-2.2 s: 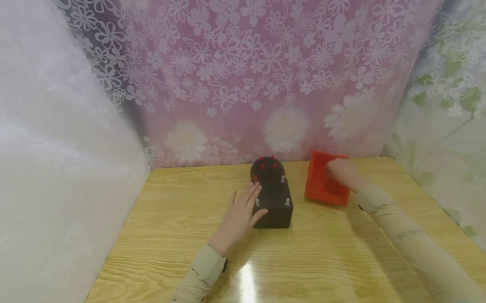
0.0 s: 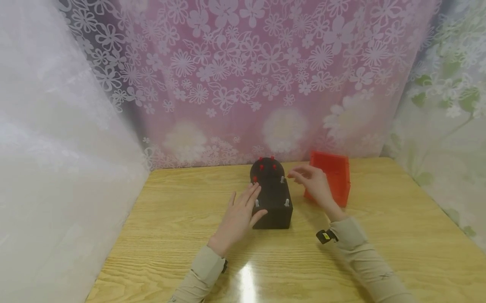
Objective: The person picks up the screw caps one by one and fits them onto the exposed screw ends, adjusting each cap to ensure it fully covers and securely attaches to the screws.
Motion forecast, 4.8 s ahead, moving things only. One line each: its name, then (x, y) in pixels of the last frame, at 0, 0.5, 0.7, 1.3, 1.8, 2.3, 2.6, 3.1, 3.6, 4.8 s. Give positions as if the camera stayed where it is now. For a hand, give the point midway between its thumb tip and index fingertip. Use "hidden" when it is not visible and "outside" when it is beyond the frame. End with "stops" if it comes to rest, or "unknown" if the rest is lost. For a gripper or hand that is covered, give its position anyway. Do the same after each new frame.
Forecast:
right hand: (294, 172) (290, 171) (288, 172) (285, 174) (291, 171) (308, 162) (321, 156) (330, 169) (333, 172) (332, 177)

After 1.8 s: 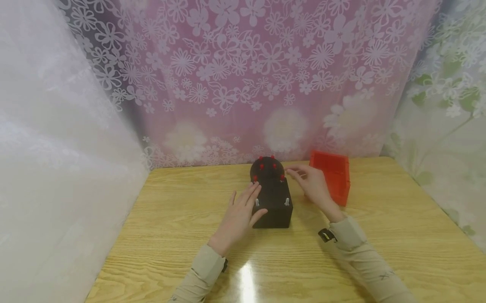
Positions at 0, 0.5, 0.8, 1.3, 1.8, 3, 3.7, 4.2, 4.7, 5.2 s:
small red screw cap: hidden hidden hidden hidden hidden hidden (320, 168) (319, 161) (313, 160) (298, 166)
right hand: (291, 170) (309, 161) (322, 156) (330, 168) (334, 172) (333, 177) (325, 167) (324, 159) (318, 159) (303, 166)

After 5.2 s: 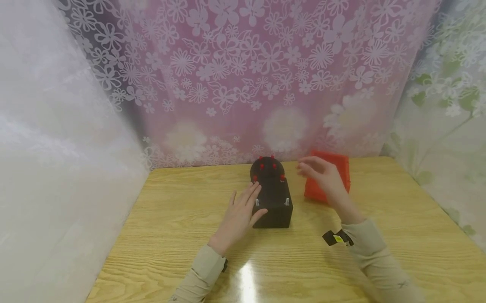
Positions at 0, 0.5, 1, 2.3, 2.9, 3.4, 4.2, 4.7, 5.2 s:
small red screw cap: (298, 163) (280, 173) (263, 187) (257, 201) stops
right hand: (303, 163) (286, 173) (267, 185) (261, 200) (269, 186) (287, 171) (329, 156) (333, 167) (335, 173)

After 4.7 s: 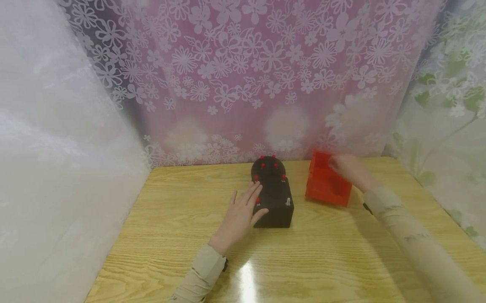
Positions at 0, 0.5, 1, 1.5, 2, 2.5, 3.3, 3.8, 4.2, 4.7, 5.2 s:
small red screw cap: hidden hidden hidden hidden hidden hidden hidden (320, 167) (317, 170) (307, 178) (293, 192)
right hand: (335, 167) (337, 173) (335, 173) (334, 173) (334, 173) (335, 172) (334, 170) (326, 167) (321, 168) (310, 176) (297, 189)

